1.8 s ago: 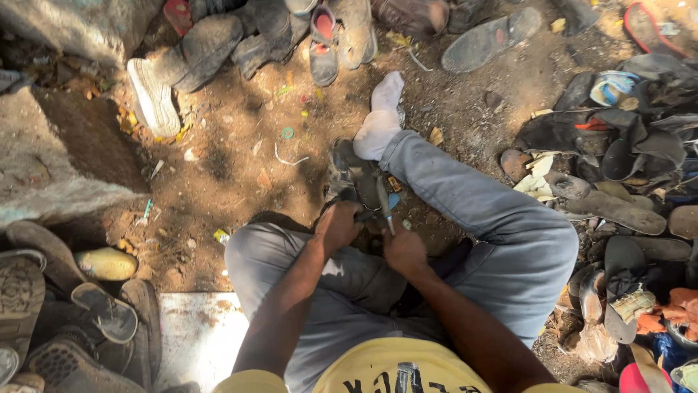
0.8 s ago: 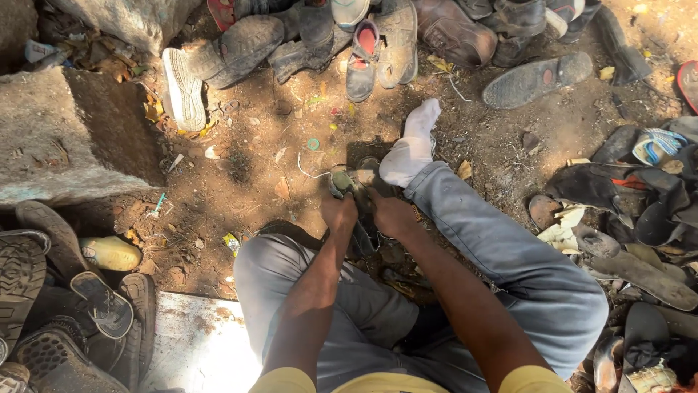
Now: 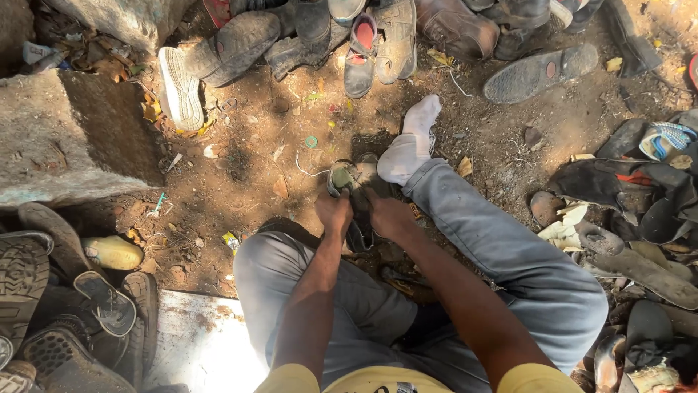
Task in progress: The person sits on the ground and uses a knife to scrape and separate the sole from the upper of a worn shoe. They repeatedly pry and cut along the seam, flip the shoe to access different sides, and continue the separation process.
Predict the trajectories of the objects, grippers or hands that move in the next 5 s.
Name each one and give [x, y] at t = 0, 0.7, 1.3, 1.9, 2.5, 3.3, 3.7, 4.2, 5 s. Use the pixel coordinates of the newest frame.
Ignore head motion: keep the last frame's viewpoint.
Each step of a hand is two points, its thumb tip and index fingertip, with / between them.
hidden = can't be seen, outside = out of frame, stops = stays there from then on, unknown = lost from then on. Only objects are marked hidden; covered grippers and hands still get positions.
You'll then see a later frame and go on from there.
knife with blue handle: [359, 188] [371, 210] [372, 231] [381, 254] [410, 234] [405, 205] [380, 221] [378, 210] [387, 218]
olive and black worn shoe: [349, 201] [354, 208] [345, 230] [306, 265] hidden hidden hidden hidden hidden
dark detached sole: [370, 177] [370, 177] [370, 177] [370, 177] [389, 209] hidden hidden hidden hidden
dusty tan shoe: [395, 40] [395, 40] [395, 40] [395, 40] [395, 40] [395, 40] [395, 40] [401, 29] [324, 175]
left hand: [345, 190]/[334, 185] [345, 202]/[324, 189] [342, 232]/[331, 220] [303, 264]/[284, 247] [408, 210]/[404, 208] [71, 291]/[98, 254] [398, 122]/[397, 119] [397, 72]/[384, 65] [361, 185]/[345, 146]
right hand: [372, 212]/[371, 190] [386, 236]/[386, 214] [394, 250]/[382, 220] [393, 272]/[390, 250] [411, 249]/[414, 232] [406, 230]/[413, 210] [389, 239]/[393, 225] [389, 232]/[394, 217] [388, 240]/[393, 225]

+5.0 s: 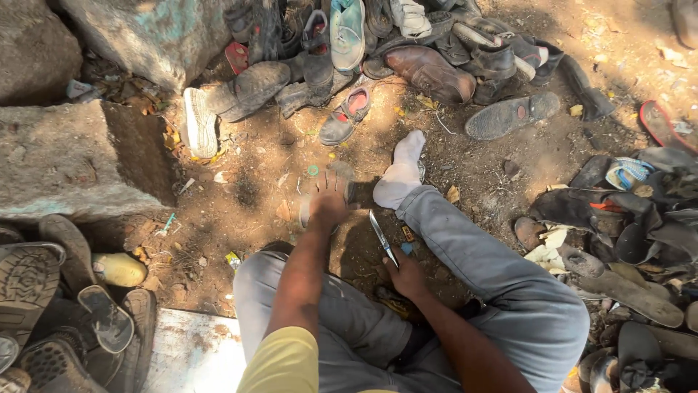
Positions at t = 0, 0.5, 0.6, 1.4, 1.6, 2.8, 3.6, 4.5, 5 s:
knife with blue handle: [383, 238] [387, 228] [389, 228] [386, 226] [378, 221] [378, 252] [362, 187] [352, 199] [352, 215]
dusty tan shoe: [325, 196] [337, 209] [335, 209] [332, 208] [334, 209] [347, 209] [342, 204] [341, 201] [346, 204]
left hand: [358, 206]/[345, 171] [367, 211]/[362, 196] [364, 203]/[351, 184] [365, 208]/[361, 201] [366, 207]/[360, 201] [337, 173]/[343, 178] [341, 184]/[339, 183] [335, 182]/[333, 183] [328, 183]/[327, 184]
right hand: [385, 258]/[389, 245] [388, 246]/[392, 237] [392, 247]/[395, 239] [389, 239]/[391, 226] [381, 233]/[385, 223] [392, 262]/[388, 253] [364, 202]/[368, 188] [352, 209]/[356, 193] [354, 236]/[359, 214]

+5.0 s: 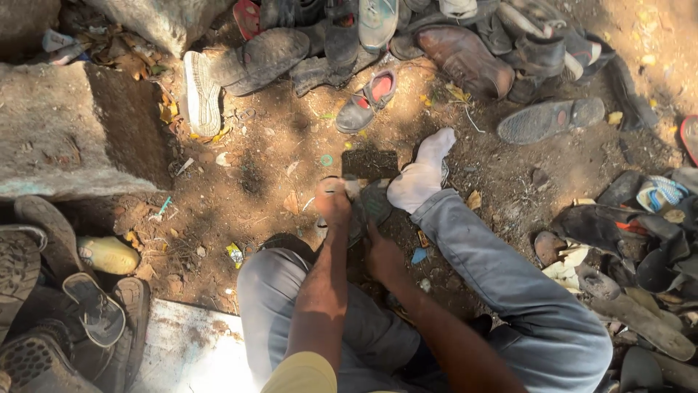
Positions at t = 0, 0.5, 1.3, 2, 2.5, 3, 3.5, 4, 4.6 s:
knife with blue handle: [364, 216] [392, 222] [402, 245] [388, 206] [390, 230] [383, 239] [388, 220] [367, 193] [364, 208]
dusty tan shoe: [358, 204] [350, 217] [372, 202] [371, 203] [372, 208] [369, 215] [365, 206] [366, 199] [363, 198]
left hand: [340, 180]/[339, 180] [449, 241]/[439, 191] [369, 215]/[373, 191] [375, 210]/[376, 207] [376, 203]/[377, 208] [373, 208]/[370, 205] [355, 194]/[343, 188] [356, 202]/[354, 187] [350, 215]/[344, 208]
right hand: [365, 240]/[372, 215] [397, 260]/[401, 243] [403, 268]/[409, 248] [393, 228]/[396, 207] [392, 251]/[395, 231] [386, 259]/[390, 240] [390, 245]/[396, 226] [370, 206]/[372, 190] [371, 230]/[371, 206]

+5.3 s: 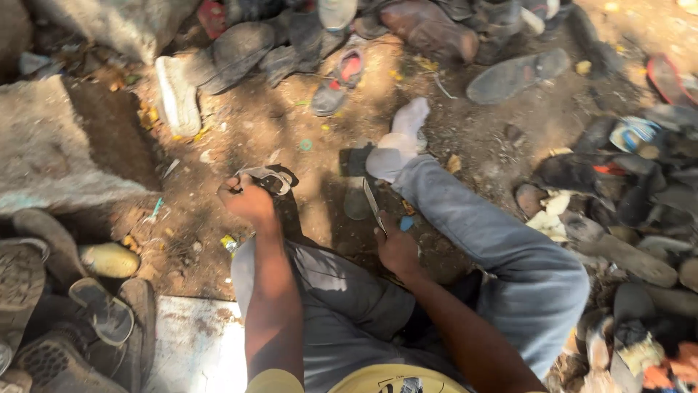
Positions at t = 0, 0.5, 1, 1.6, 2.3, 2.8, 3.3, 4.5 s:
knife with blue handle: [373, 205] [393, 233] [398, 197] [392, 188] [369, 195] [267, 51] [308, 147] [355, 186]
dusty gray detached sole: [359, 193] [359, 193] [347, 181] outside hidden hidden hidden hidden
small gray shoe with red insole: [338, 83] [338, 83] [338, 83] [338, 83] [338, 83] [283, 71] [307, 151] [331, 163]
left hand: [246, 177]/[238, 180] [430, 170]/[419, 159] [335, 199]/[324, 202] outside [289, 168]/[283, 177] [292, 165]/[286, 164] [303, 154]/[300, 158] [335, 183]/[333, 174]
right hand: [375, 228]/[380, 209] [394, 248]/[394, 225] [398, 219]/[403, 199] [397, 212]/[395, 193] [372, 222]/[377, 218] [297, 76]/[282, 56] [315, 173]/[312, 155] [366, 212]/[369, 194]

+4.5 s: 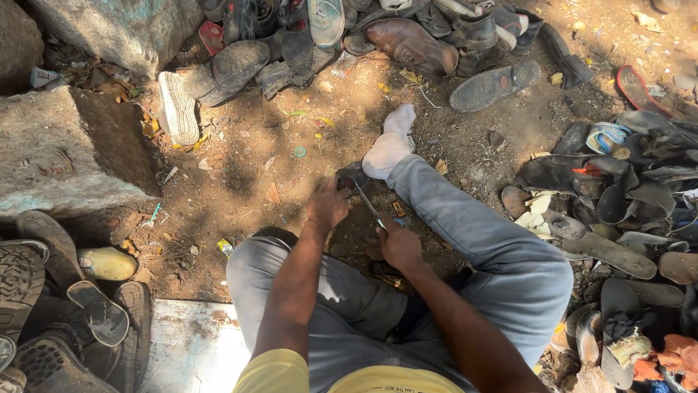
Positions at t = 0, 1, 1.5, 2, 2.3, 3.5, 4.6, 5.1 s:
knife with blue handle: [369, 205] [357, 201] [349, 211] [347, 233] [362, 232] [369, 228] [382, 247] [395, 221]
small gray shoe with red insole: [344, 183] [342, 187] [341, 187] [343, 184] [346, 188] [354, 197] [382, 203] [355, 199]
left hand: [348, 202]/[347, 193] [345, 197]/[345, 190] [344, 192]/[343, 190] [350, 190]/[347, 187] [351, 204]/[342, 198] [365, 199]/[361, 203] [381, 211]/[386, 205] [377, 208]/[375, 208]
right hand: [379, 230]/[382, 213] [364, 214]/[363, 208] [354, 226]/[356, 221] [353, 253]/[353, 246] [369, 250]/[373, 238] [373, 237]/[376, 233] [385, 260]/[388, 249] [393, 232]/[394, 232]

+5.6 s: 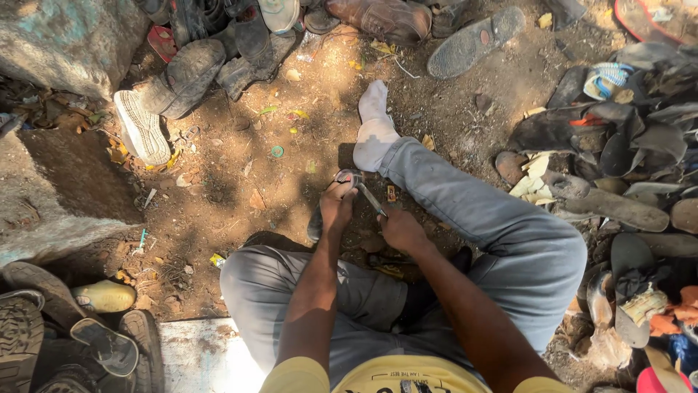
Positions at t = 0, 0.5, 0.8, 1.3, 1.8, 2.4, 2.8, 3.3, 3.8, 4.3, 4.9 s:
knife with blue handle: [372, 200] [362, 198] [357, 199] [355, 206] [357, 202] [355, 223] [357, 252] [368, 246] [368, 217] [366, 225] [362, 242]
small gray shoe with red insole: [336, 200] [338, 196] [338, 194] [337, 198] [339, 180] [339, 184] [340, 184] [342, 185] [336, 182] [339, 184] [339, 192]
left hand: [355, 190]/[352, 184] [348, 187]/[347, 184] [349, 186]/[347, 185] [346, 185]/[345, 182] [346, 177]/[346, 180] [333, 172]/[337, 169] [346, 196]/[329, 174] [361, 216]/[338, 207] [356, 196]/[350, 192] [350, 190]/[350, 190] [342, 194]/[348, 190]
right hand: [380, 213]/[383, 206] [367, 217]/[371, 207] [358, 209]/[364, 201] [359, 226]/[362, 215] [359, 211]/[360, 204] [360, 240]/[364, 230] [365, 265]/[366, 254] [374, 261]/[374, 238] [369, 227]/[371, 223] [365, 235]/[369, 227] [359, 253]/[365, 239]

